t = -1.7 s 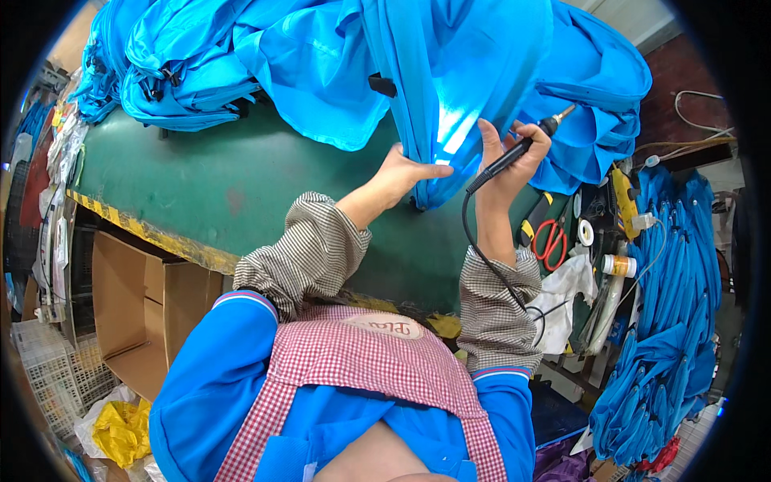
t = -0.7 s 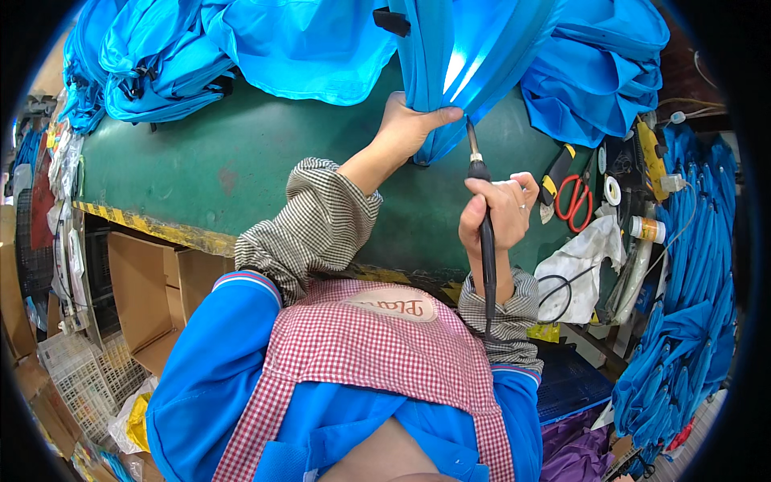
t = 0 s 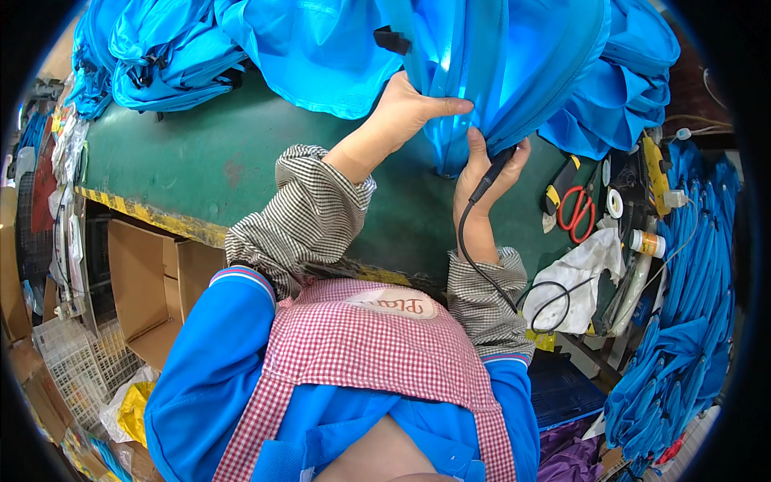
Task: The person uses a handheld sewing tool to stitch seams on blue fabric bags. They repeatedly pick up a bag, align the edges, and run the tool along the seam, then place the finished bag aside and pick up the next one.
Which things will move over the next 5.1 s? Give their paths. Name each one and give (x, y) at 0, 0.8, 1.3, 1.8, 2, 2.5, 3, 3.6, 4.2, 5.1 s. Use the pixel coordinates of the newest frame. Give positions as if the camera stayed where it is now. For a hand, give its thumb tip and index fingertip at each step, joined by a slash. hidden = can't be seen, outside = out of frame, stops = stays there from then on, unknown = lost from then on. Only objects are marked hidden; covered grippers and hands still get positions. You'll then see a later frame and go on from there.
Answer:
black corded soldering iron: (498, 166) (490, 208) (568, 190) (731, 266) hidden (560, 40) hidden (519, 22) (537, 53) (538, 185)
blue fabric bag with bear print: (476, 60) (475, 69) (481, 64) (493, 5) outside (396, 28) outside (499, 24) (501, 56) (511, 76)
left hand: (469, 104)/(460, 72) (480, 113)/(471, 78) (485, 128)/(480, 101) unknown
right hand: (470, 126)/(511, 121) (488, 211)/(484, 200) (514, 171)/(528, 153) (722, 180)/(731, 215) unknown

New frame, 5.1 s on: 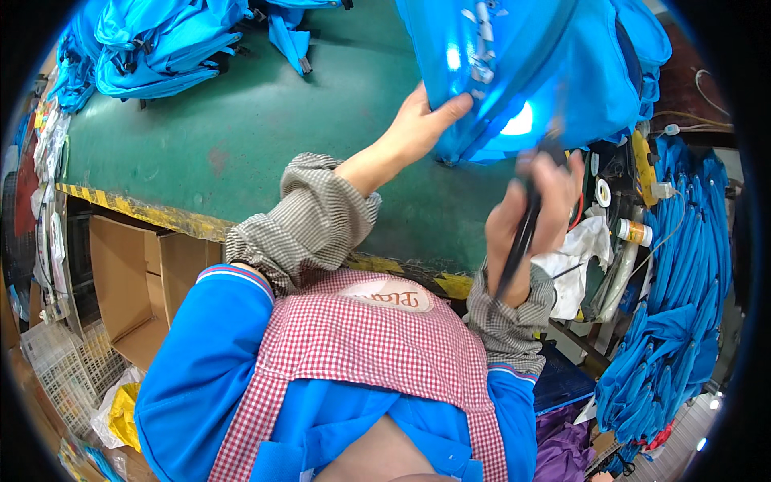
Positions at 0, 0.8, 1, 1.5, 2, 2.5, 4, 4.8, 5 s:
black corded soldering iron: (542, 171) (488, 190) (483, 186) (586, 190) (632, 242) (600, 219) (540, 81) (555, 67) (556, 73)
blue fabric bag with bear print: (512, 66) (546, 64) (545, 66) (529, 67) outside (616, 52) stops
left hand: (471, 96)/(464, 79) (485, 80)/(467, 67) (489, 80)/(468, 68) (460, 79)/(452, 58) (624, 27)/(622, 30) outside (449, 136)/(429, 106) (459, 93)/(452, 72) (461, 96)/(455, 76)
right hand: (509, 162)/(523, 151) (484, 190)/(481, 179) (478, 184)/(476, 174) (559, 166)/(578, 160) (613, 225)/(626, 221) (594, 200)/(596, 195) (476, 52)/(512, 68) (492, 47)/(539, 53) (493, 51)/(541, 57)

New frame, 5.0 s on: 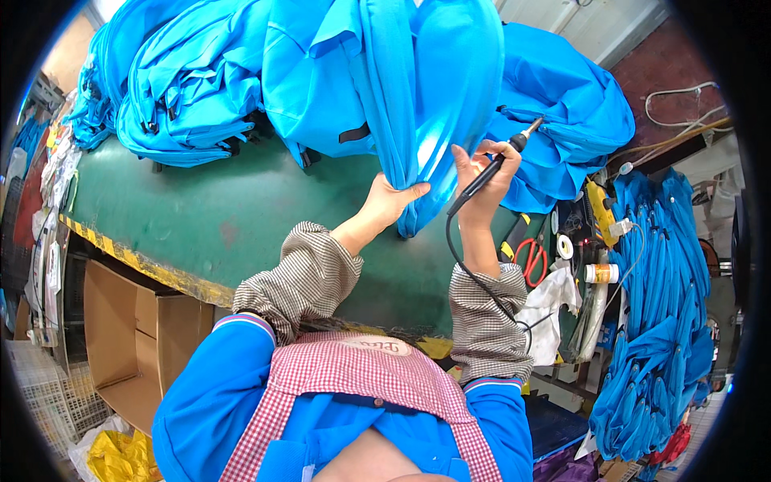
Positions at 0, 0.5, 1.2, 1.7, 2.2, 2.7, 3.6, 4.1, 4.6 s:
black corded soldering iron: (502, 158) (485, 163) (476, 161) (483, 165) (478, 165) (475, 165) (501, 178) (469, 260) (473, 252)
blue fabric bag with bear print: (404, 96) (393, 75) (389, 72) (388, 75) (383, 75) (378, 78) (419, 131) (424, 136) (416, 135)
left hand: (430, 187)/(426, 169) (418, 180)/(419, 163) (416, 181)/(417, 159) (408, 182)/(406, 156) (407, 178)/(406, 158) (407, 181)/(403, 156) (440, 197)/(434, 169) (447, 190)/(440, 169) (440, 188)/(432, 161)
right hand: (453, 148)/(491, 147) (451, 155)/(478, 152) (443, 155)/(470, 151) (450, 158)/(473, 161) (444, 159)/(467, 161) (442, 158)/(462, 155) (451, 163)/(491, 168) (472, 264)/(473, 253) (471, 250)/(477, 235)

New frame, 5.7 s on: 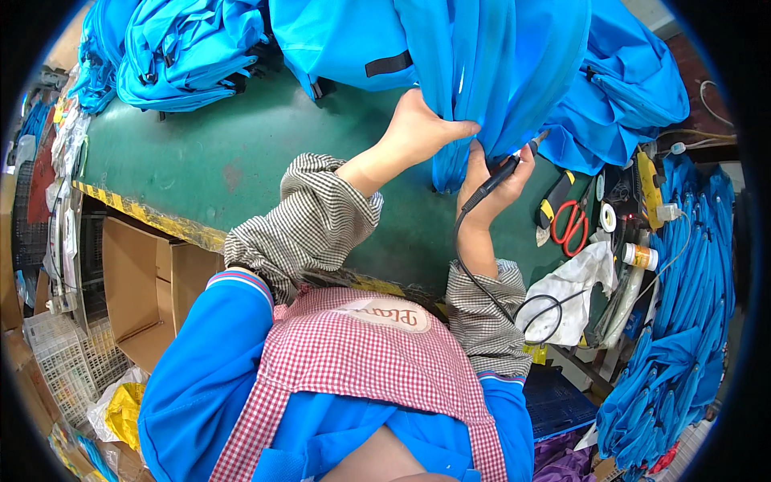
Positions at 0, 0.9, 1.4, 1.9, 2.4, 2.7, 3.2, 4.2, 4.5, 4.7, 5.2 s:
black corded soldering iron: (504, 171) (509, 221) (698, 284) (643, 86) (590, 89) (580, 92) (571, 78) (573, 92) (471, 215) (465, 209) (529, 110)
blue fabric bag with bear print: (470, 66) (485, 68) (497, 46) (483, 46) (434, 50) (426, 47) (434, 45) (483, 57) (494, 67) (497, 72) (496, 64)
right hand: (474, 141)/(517, 139) (511, 227)/(507, 212) (680, 166)/(680, 162) (547, 46)/(584, 46) (547, 73)/(562, 64) (541, 77)/(551, 60) (529, 66)/(539, 46) (499, 79)/(544, 54) (463, 212)/(461, 206) (456, 203)/(456, 199) (488, 94)/(505, 84)

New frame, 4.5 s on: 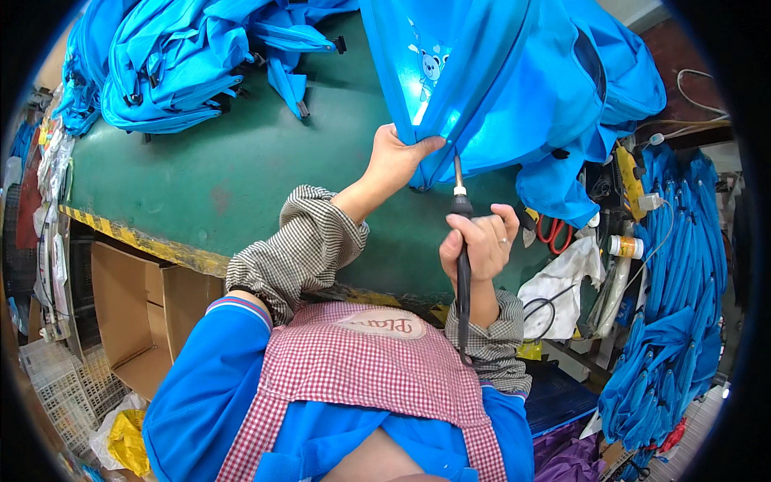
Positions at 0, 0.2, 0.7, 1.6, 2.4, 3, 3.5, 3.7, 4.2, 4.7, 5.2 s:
black corded soldering iron: (461, 225) (456, 220) (513, 122) (460, 225) (597, 308) (584, 293) (563, 268) (561, 258) (543, 237) (524, 243) (527, 246)
blue fabric bag with bear print: (476, 78) (479, 84) (478, 78) (514, 82) (561, 74) (585, 65) stops
left hand: (441, 141)/(439, 132) (441, 139)/(438, 132) (420, 127)/(409, 99) (456, 118)/(454, 96) (470, 100)/(464, 93) (547, 73)/(558, 46) (442, 121)/(456, 92) (447, 119)/(459, 84) (149, 65)/(134, 67) (153, 68)/(157, 74) (173, 73)/(180, 64)
right hand: (454, 223)/(452, 217) (447, 214)/(446, 210) (473, 108)/(490, 98) (455, 226)/(449, 216) (592, 329)/(593, 304) (584, 306)/(581, 288) (565, 279)/(562, 258) (569, 269)/(564, 250) (547, 240)/(541, 222) (516, 231)/(516, 220) (523, 234)/(521, 221)

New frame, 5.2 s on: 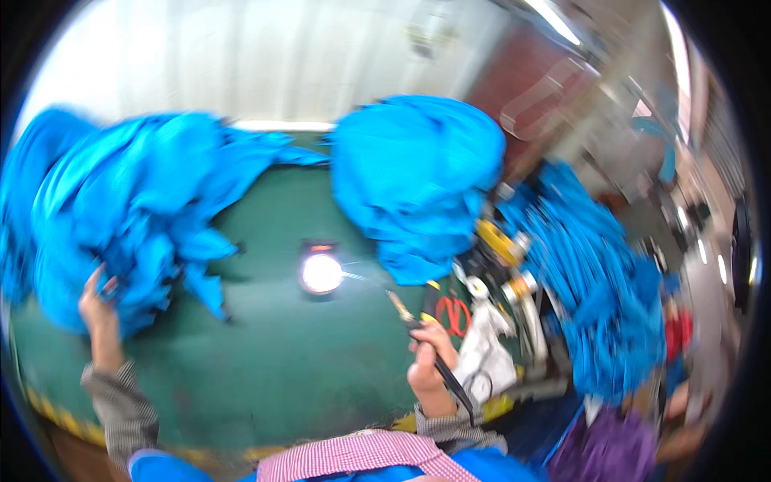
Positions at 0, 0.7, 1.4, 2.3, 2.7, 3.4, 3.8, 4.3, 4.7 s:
black corded soldering iron: (428, 347) (437, 328) (440, 322) (388, 258) (382, 260) (382, 353) (364, 350) (362, 325) (371, 311)
blue fabric bag with black straps: (139, 199) (119, 200) (198, 196) (298, 226) (293, 233) (292, 239) (297, 245) (304, 250) (313, 248)
left hand: (94, 273)/(98, 263) (96, 245)/(84, 254) (245, 295)/(235, 269) (335, 311)/(326, 290) (338, 309)/(322, 286) (332, 304)/(314, 281) (331, 305)/(314, 281) (326, 298)/(313, 279) (338, 304)/(323, 282)
right hand: (421, 342)/(415, 334) (444, 326)/(431, 317) (439, 335)/(441, 309) (345, 267)/(373, 258) (340, 266)/(370, 257) (377, 352)/(375, 350) (357, 348)/(356, 344) (331, 315)/(357, 292) (339, 310)/(364, 291)

